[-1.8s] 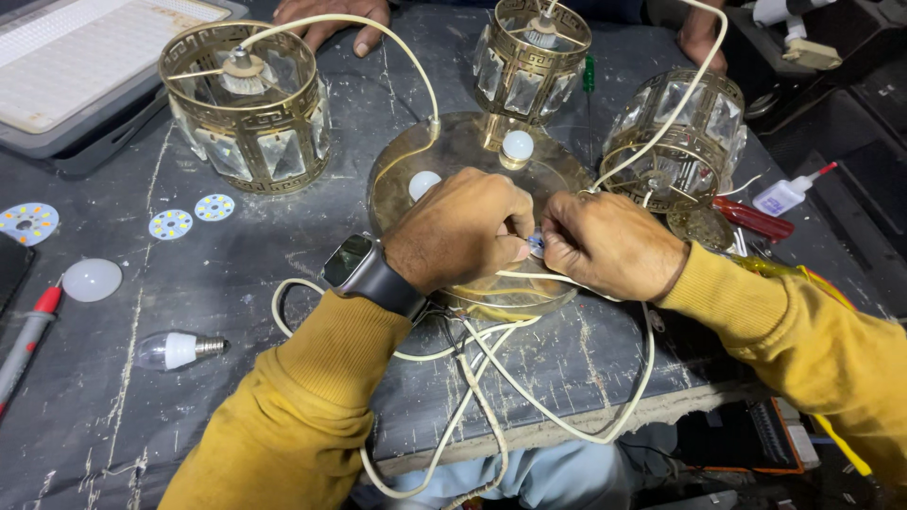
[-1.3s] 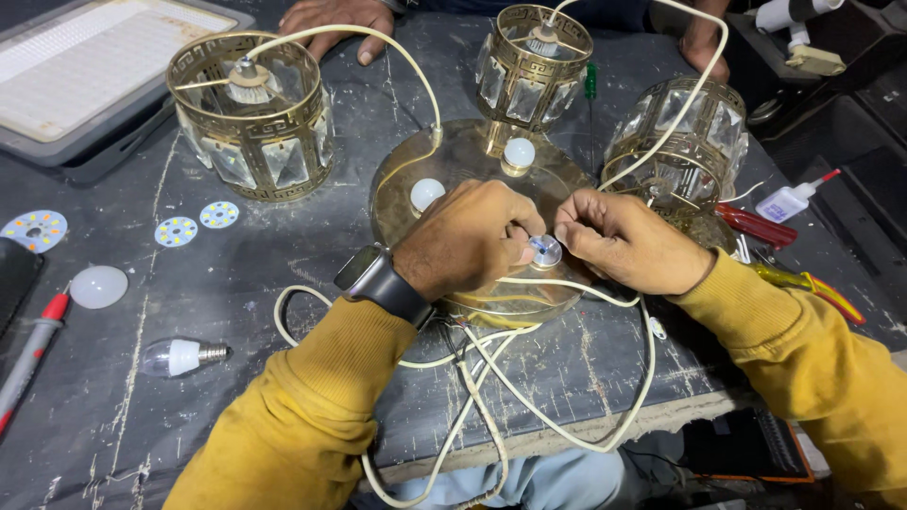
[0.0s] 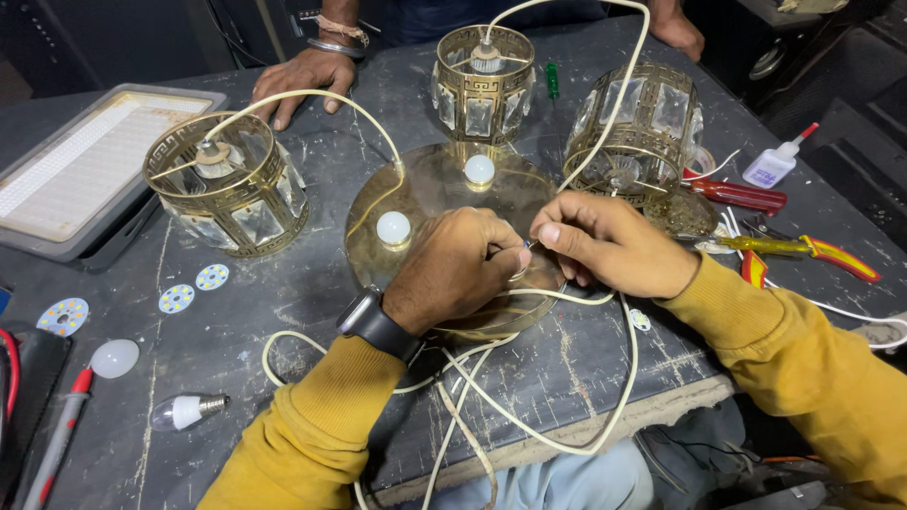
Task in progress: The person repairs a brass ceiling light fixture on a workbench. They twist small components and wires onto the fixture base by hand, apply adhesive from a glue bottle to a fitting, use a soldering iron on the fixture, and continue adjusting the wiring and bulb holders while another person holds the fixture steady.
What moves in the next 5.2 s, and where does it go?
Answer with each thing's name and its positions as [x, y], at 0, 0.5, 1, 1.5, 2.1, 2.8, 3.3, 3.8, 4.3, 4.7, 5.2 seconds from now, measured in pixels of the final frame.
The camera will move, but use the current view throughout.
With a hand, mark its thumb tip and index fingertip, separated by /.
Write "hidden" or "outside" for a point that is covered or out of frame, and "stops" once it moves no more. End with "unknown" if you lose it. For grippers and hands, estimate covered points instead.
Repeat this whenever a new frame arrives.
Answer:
small white round LED board: [639, 320] [639, 320] [639, 320] [639, 320] [639, 320] [596, 227] [521, 229] stops
left hand: [526, 258]/[512, 258] [518, 263]/[513, 258] [521, 261]/[511, 257] [520, 265]/[511, 261] [523, 258]/[522, 236] [513, 249]/[510, 247] [502, 235]/[496, 238] [506, 235]/[494, 219] [503, 232]/[497, 235] stops
right hand: [542, 235]/[533, 239] [530, 251]/[522, 245] [529, 247]/[519, 244] [541, 248]/[528, 255] [662, 271]/[660, 250] [602, 236]/[601, 212] [547, 213]/[528, 199] [536, 227]/[525, 187] [532, 229]/[524, 192] [530, 233]/[527, 199] [531, 226]/[540, 195]

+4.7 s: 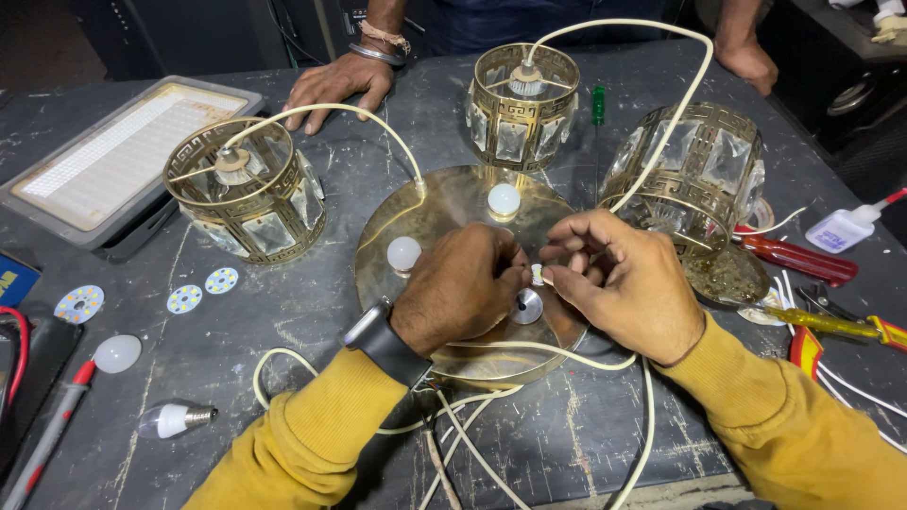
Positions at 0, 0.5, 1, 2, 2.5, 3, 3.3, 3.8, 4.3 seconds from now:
yellow-handled soldering iron: hidden hidden hidden hidden hidden [890, 370] [733, 258] [723, 261] [719, 261]
right hand: [551, 275]/[553, 238] [554, 268]/[567, 237] [556, 268]/[587, 229] unknown

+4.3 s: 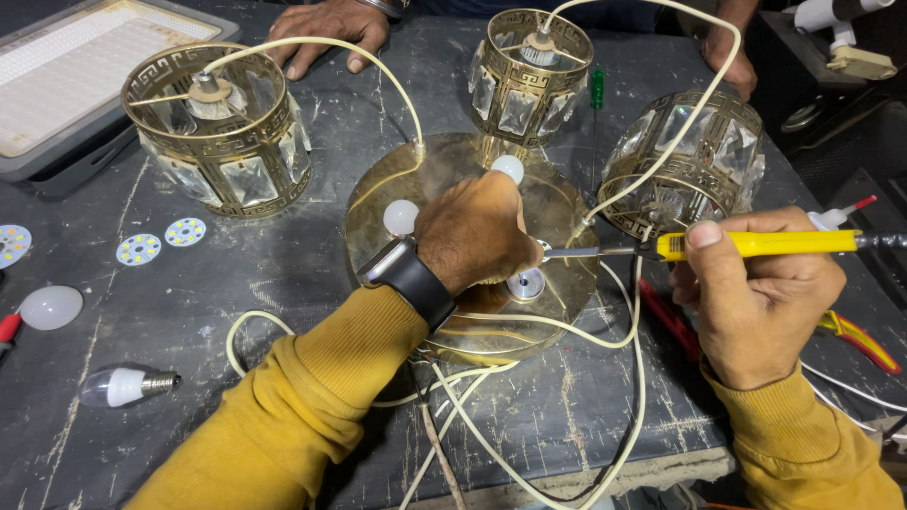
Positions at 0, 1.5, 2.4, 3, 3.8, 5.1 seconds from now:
yellow-handled soldering iron: [713, 245] [573, 189] [581, 191] [585, 193] [717, 255] [764, 238]
left hand: [529, 256]/[508, 248] [527, 252]/[505, 251] [511, 244]/[504, 249] stops
right hand: [704, 228]/[711, 247] [541, 243]/[552, 189] [544, 249]/[568, 194] [546, 247]/[569, 192] [717, 233]/[709, 240] [788, 234]/[761, 230]

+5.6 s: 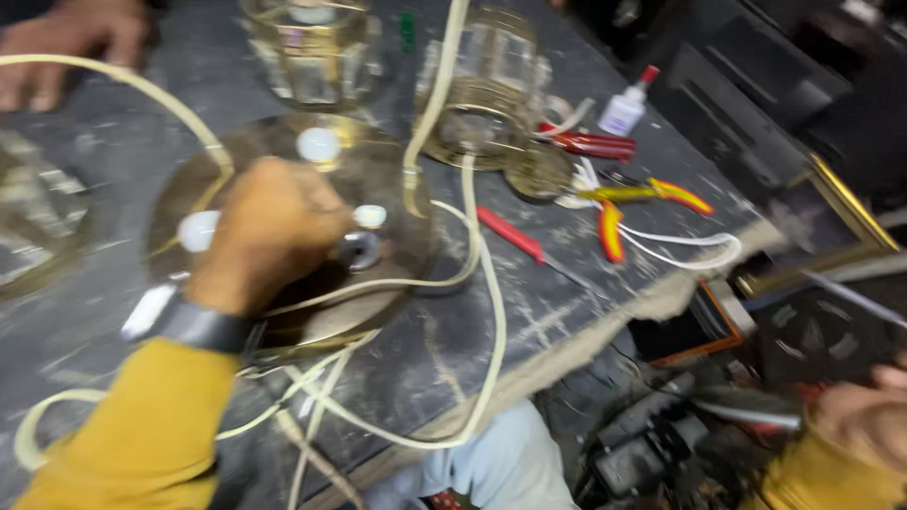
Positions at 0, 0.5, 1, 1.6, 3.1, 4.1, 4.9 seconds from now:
small white round LED board: [370, 215] [366, 214] [375, 206] [376, 196] [372, 212] [377, 211] [381, 220]
yellow-handled soldering iron: [665, 256] [727, 318] hidden hidden hidden hidden hidden
left hand: [345, 209]/[334, 219] [344, 216]/[325, 215] [350, 207]/[338, 214] [360, 205]/[354, 213] [363, 236]/[358, 227] [363, 231]/[358, 232] [365, 225]/[361, 227]

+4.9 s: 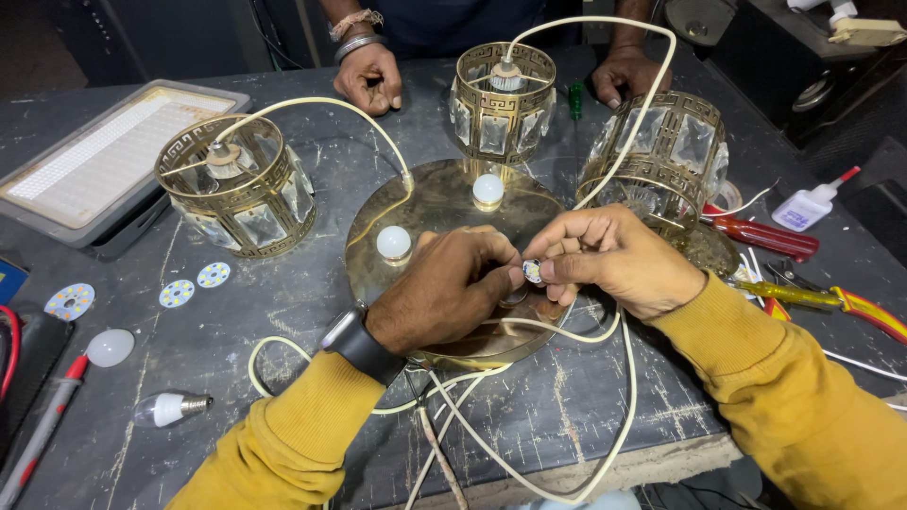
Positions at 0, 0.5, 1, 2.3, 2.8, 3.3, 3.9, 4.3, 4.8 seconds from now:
small white round LED board: [533, 271] [530, 273] [532, 264] [513, 246] [491, 226] [499, 231] [494, 238] [489, 242] [489, 254]
left hand: [520, 272]/[513, 273] [520, 279]/[505, 267] [514, 281]/[483, 271] [531, 322]/[526, 293] [501, 365]/[500, 350] [480, 373]/[465, 361] [468, 373]/[455, 364] [468, 379]/[448, 372] [464, 377]/[443, 371]
right hand: [545, 266]/[529, 260] [540, 264]/[519, 262] [528, 279]/[521, 262] [521, 248]/[510, 242] [505, 225]/[478, 213] [492, 256]/[480, 250] [491, 241]/[469, 237] [485, 237]/[469, 223] [491, 243]/[495, 221]

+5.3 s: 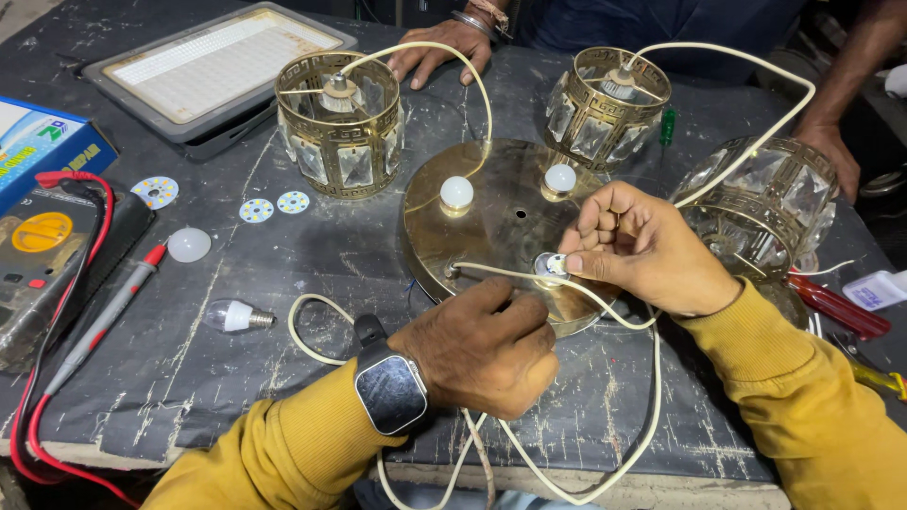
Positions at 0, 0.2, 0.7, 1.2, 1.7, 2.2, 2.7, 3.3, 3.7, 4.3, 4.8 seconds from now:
small white round LED board: [558, 264] [557, 260] [553, 263] [559, 268] [559, 270] [556, 269] [555, 274] [544, 269] [543, 276] [542, 274] hidden
left hand: [519, 373]/[502, 362] [519, 370]/[504, 358] [530, 356]/[516, 339] [542, 350]/[546, 230] [544, 352]/[548, 232] [544, 350]/[548, 231] [530, 350]/[552, 255] [533, 349]/[554, 267] [531, 353]/[547, 278] [534, 351]/[546, 237] [534, 358]/[553, 268]
right hand: [572, 260]/[581, 233] [568, 253]/[587, 224] [562, 252]/[585, 227] [556, 241]/[577, 222] [559, 244]/[574, 231] [574, 259]/[574, 233] [582, 262]/[570, 228] [562, 268]/[542, 262] [565, 281]/[543, 266] [556, 275]/[542, 260] [557, 278]/[545, 268]

